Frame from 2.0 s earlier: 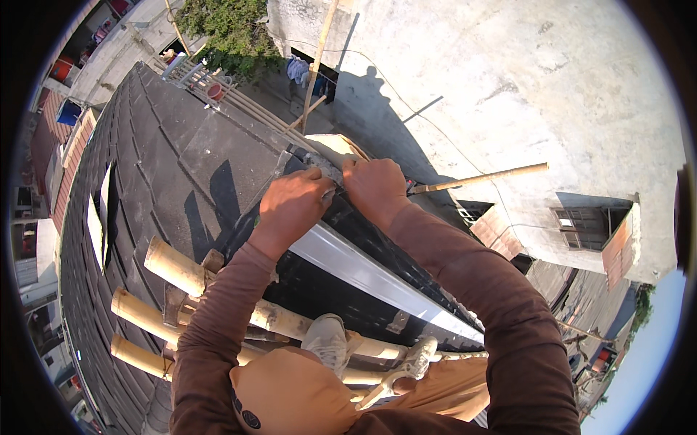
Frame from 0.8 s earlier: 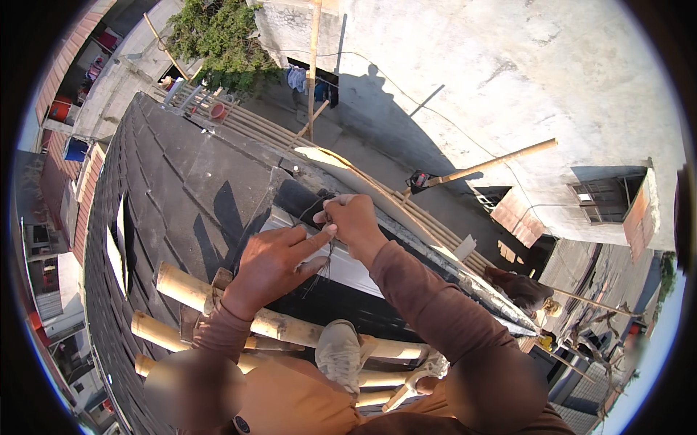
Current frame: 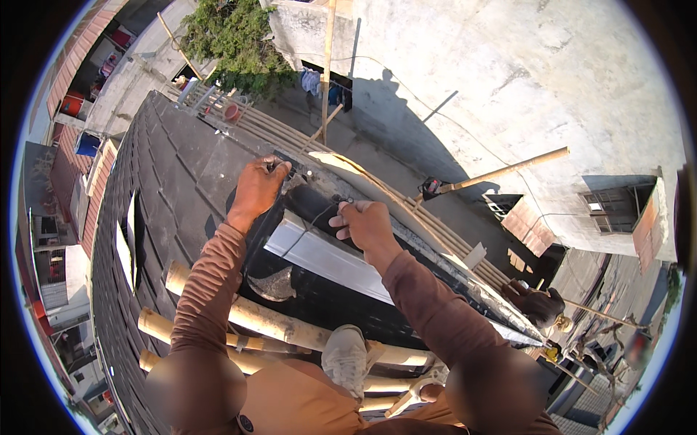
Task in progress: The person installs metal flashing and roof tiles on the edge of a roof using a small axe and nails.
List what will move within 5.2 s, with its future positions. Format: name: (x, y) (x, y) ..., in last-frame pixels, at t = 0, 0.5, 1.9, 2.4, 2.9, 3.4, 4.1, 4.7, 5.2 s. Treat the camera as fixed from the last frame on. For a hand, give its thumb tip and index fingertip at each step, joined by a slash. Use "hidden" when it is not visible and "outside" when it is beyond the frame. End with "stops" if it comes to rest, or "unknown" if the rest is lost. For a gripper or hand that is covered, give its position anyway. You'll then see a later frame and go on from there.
small bunch of nails: (272, 165) (296, 146) (326, 184) (293, 178) (284, 167) (308, 143) hidden hidden hidden
left hand: (288, 164)/(282, 169) (308, 148)/(299, 146) (329, 195)/(323, 183) (307, 185)/(304, 183) (295, 173)/(296, 168) (308, 156)/(298, 152) (317, 171)/(312, 167) (301, 168)/(293, 166) (275, 155)/(270, 148)
right hand: (343, 203)/(337, 214) (340, 205)/(337, 217) (347, 207)/(348, 217) (352, 212)/(354, 217) (377, 237)/(376, 238) (421, 342)/(422, 335) (429, 352)/(434, 341) (428, 343)/(437, 333) (422, 342)/(432, 333)

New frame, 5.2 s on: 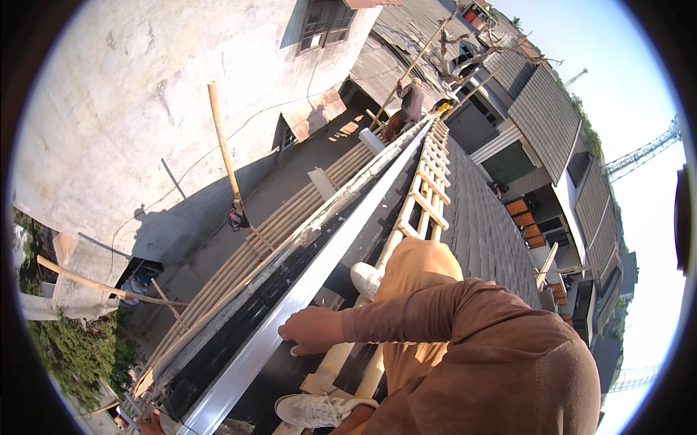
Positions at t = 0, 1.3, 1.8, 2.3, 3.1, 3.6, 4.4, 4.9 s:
small bunch of nails: hidden (158, 409) (153, 400) (175, 423) outside outside (295, 359) (314, 366)
left hand: (151, 409)/(148, 408) (156, 410)/(162, 413) (152, 398)/(157, 398) (154, 389)/(157, 390) outside outside (290, 357)/(288, 345) (309, 367)/(311, 358)
right hand: (297, 352)/(294, 337) (307, 340)/(298, 325) (308, 338)/(300, 326) (305, 342)/(295, 329) (308, 332)/(300, 321) (304, 339)/(295, 328) (310, 358)/(320, 364) (322, 369)/(334, 375)

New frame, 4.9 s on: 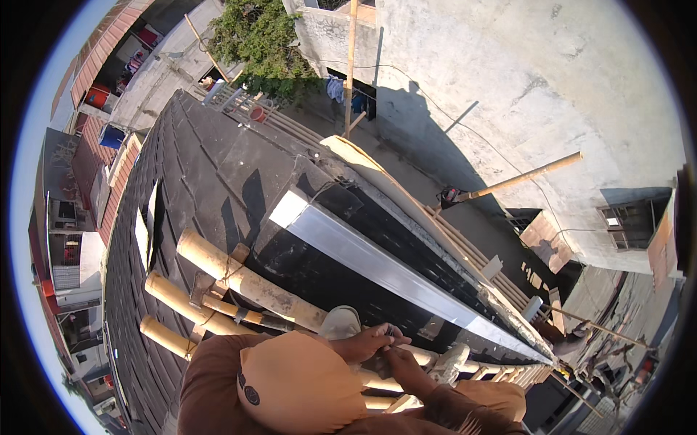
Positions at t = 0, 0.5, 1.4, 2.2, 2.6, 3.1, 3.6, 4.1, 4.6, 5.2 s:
long silver metal flashing strip: (387, 274) (387, 274) (387, 274) (387, 274) (387, 274) (387, 274) (387, 274) (486, 331) stops
small bunch of nails: (389, 339) (379, 335) (361, 327) (417, 311) (455, 298) (458, 300) (466, 273) (452, 265) hidden hidden
left hand: (392, 338)/(399, 337) (378, 335)/(387, 345) (366, 328)/(358, 333) (386, 349)/(379, 343) (470, 327)/(462, 315) (471, 324)/(457, 320) (476, 292)/(465, 285) (464, 253)/(457, 262) (430, 281)/(420, 293) (445, 287)/(434, 305)
right hand: (385, 347)/(375, 356) (358, 348)/(356, 342) (378, 332)/(374, 329) (366, 335)/(372, 330) (432, 302)/(430, 305) (443, 304)/(436, 310) (459, 269)/(446, 264) (481, 300)/(460, 309) (433, 302)/(431, 295) (442, 308)/(448, 293)

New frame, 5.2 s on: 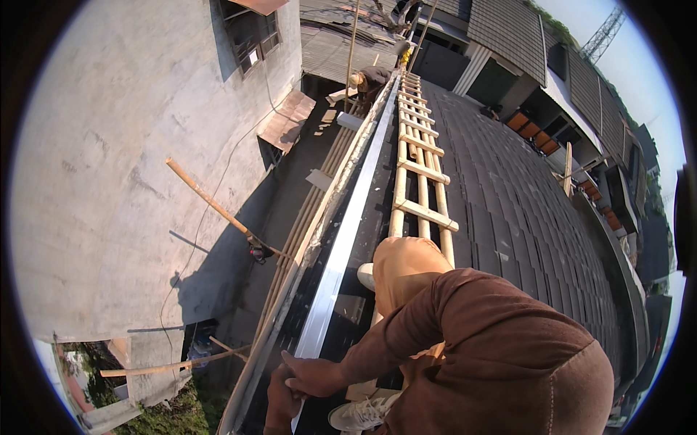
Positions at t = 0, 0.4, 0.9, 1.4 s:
left hand: (281, 365)/(299, 370) (278, 362)/(300, 365) (299, 374)/(300, 367) (302, 377)/(300, 368)

